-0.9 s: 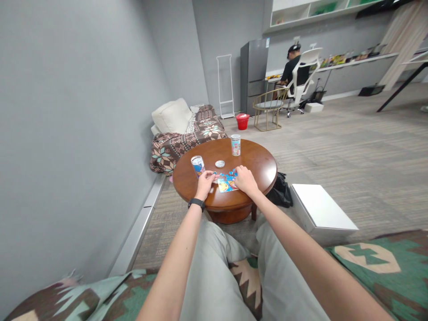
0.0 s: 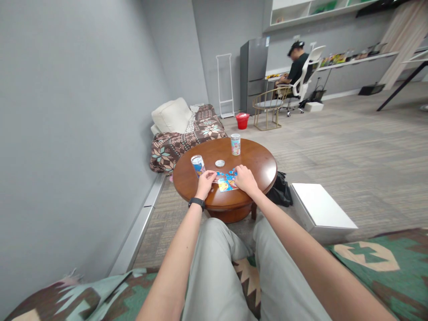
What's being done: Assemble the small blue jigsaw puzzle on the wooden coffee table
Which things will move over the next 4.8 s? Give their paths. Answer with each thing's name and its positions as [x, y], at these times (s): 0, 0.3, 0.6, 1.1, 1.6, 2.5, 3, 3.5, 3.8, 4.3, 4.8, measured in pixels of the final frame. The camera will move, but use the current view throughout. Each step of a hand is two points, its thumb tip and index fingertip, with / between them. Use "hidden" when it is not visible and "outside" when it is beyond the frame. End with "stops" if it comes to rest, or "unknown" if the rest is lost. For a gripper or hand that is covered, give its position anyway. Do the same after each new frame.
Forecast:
left hand: [217, 174]/[215, 175] [216, 173]/[215, 174] [217, 173]/[216, 175] [218, 174]/[214, 174] [217, 177]/[217, 177] [217, 183]/[220, 179] [219, 184]/[219, 180] [216, 179]/[217, 175] [222, 183]/[223, 179] stops
right hand: [238, 175]/[235, 173] [238, 174]/[235, 173] [238, 174]/[235, 173] [238, 175]/[235, 173] [236, 177]/[232, 175] [224, 186]/[225, 179] [224, 186]/[227, 181] [225, 185]/[224, 179] stops

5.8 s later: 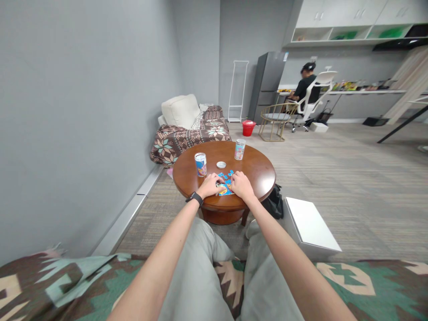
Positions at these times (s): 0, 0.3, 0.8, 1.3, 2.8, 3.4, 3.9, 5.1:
right hand: [233, 180]/[231, 181] [233, 180]/[231, 183] [225, 185]/[228, 185] [227, 182]/[228, 183] [231, 179]/[230, 180] [231, 177]/[230, 179] [232, 176]/[229, 177] [227, 179]/[227, 182]

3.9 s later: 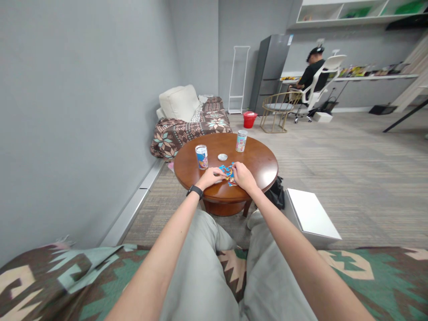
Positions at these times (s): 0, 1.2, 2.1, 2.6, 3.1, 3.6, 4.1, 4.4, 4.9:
left hand: [226, 178]/[226, 177] [225, 175]/[226, 176] [225, 173]/[225, 176] [226, 175]/[225, 177] [225, 175]/[224, 177] [225, 175]/[225, 176] [223, 174]/[223, 176] [221, 172]/[222, 171] [220, 171]/[220, 171]
right hand: [233, 168]/[231, 169] [229, 172]/[228, 174] [229, 171]/[229, 175] [229, 172]/[229, 176] [227, 172]/[228, 176] [227, 174]/[228, 175] [226, 174]/[228, 177] [229, 171]/[228, 174] [232, 170]/[229, 170]

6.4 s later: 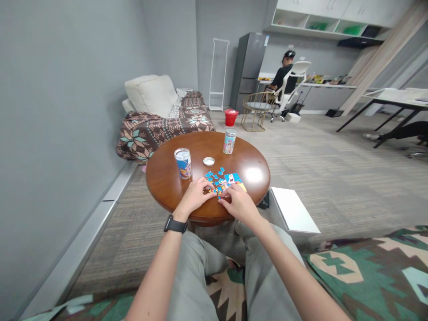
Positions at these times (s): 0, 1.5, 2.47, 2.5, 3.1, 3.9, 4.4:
left hand: [216, 194]/[214, 192] [210, 187]/[212, 187] [223, 195]/[225, 184] [223, 196]/[226, 185] [220, 193]/[217, 182] [221, 198]/[224, 189] [221, 190]/[222, 183]
right hand: [220, 201]/[223, 199] [231, 184]/[229, 174] [232, 181]/[230, 182] [233, 181]/[230, 182] [225, 191]/[221, 181] [223, 191]/[223, 179] [228, 186]/[222, 177]

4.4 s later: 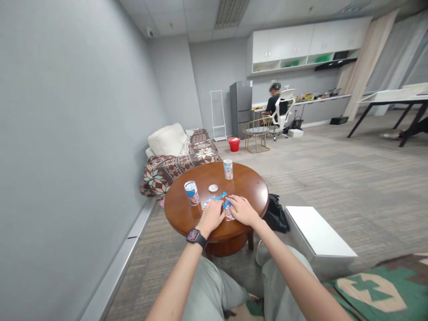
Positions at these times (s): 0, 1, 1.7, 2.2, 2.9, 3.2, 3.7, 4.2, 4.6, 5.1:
small blue jigsaw puzzle: [225, 204] [227, 209] [229, 208] [227, 208] [228, 208] [229, 210] [229, 206] [231, 211] stops
left hand: [224, 211]/[225, 205] [227, 208]/[229, 201] [229, 206]/[229, 205] [222, 203]/[223, 202] [211, 201]/[215, 201] [229, 208]/[230, 208] [226, 211]/[230, 210] [231, 213]/[232, 211] [230, 213]/[233, 209] [224, 205]/[225, 202]
right hand: [230, 207]/[225, 200] [231, 211]/[227, 204] [231, 205]/[230, 206] [231, 209]/[229, 208] [232, 206]/[230, 206] [232, 206]/[231, 205] [234, 209]/[232, 209] [237, 207]/[233, 209] stops

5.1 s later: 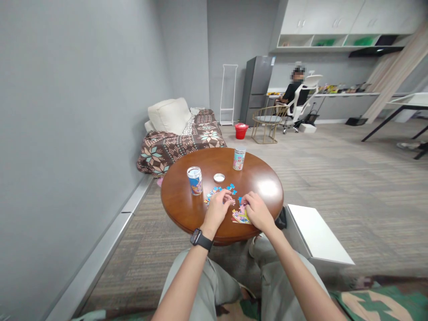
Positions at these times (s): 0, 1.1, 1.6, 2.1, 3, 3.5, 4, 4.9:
left hand: [232, 200]/[234, 196] [238, 205]/[238, 205] [238, 201]/[237, 203] [228, 195]/[229, 196] [204, 210]/[208, 204] [218, 205]/[219, 194] [222, 186]/[224, 188] [222, 206]/[218, 194]
right hand: [248, 205]/[242, 206] [245, 205]/[240, 202] [243, 201]/[240, 200] [243, 202]/[240, 202] [248, 197]/[244, 197] stops

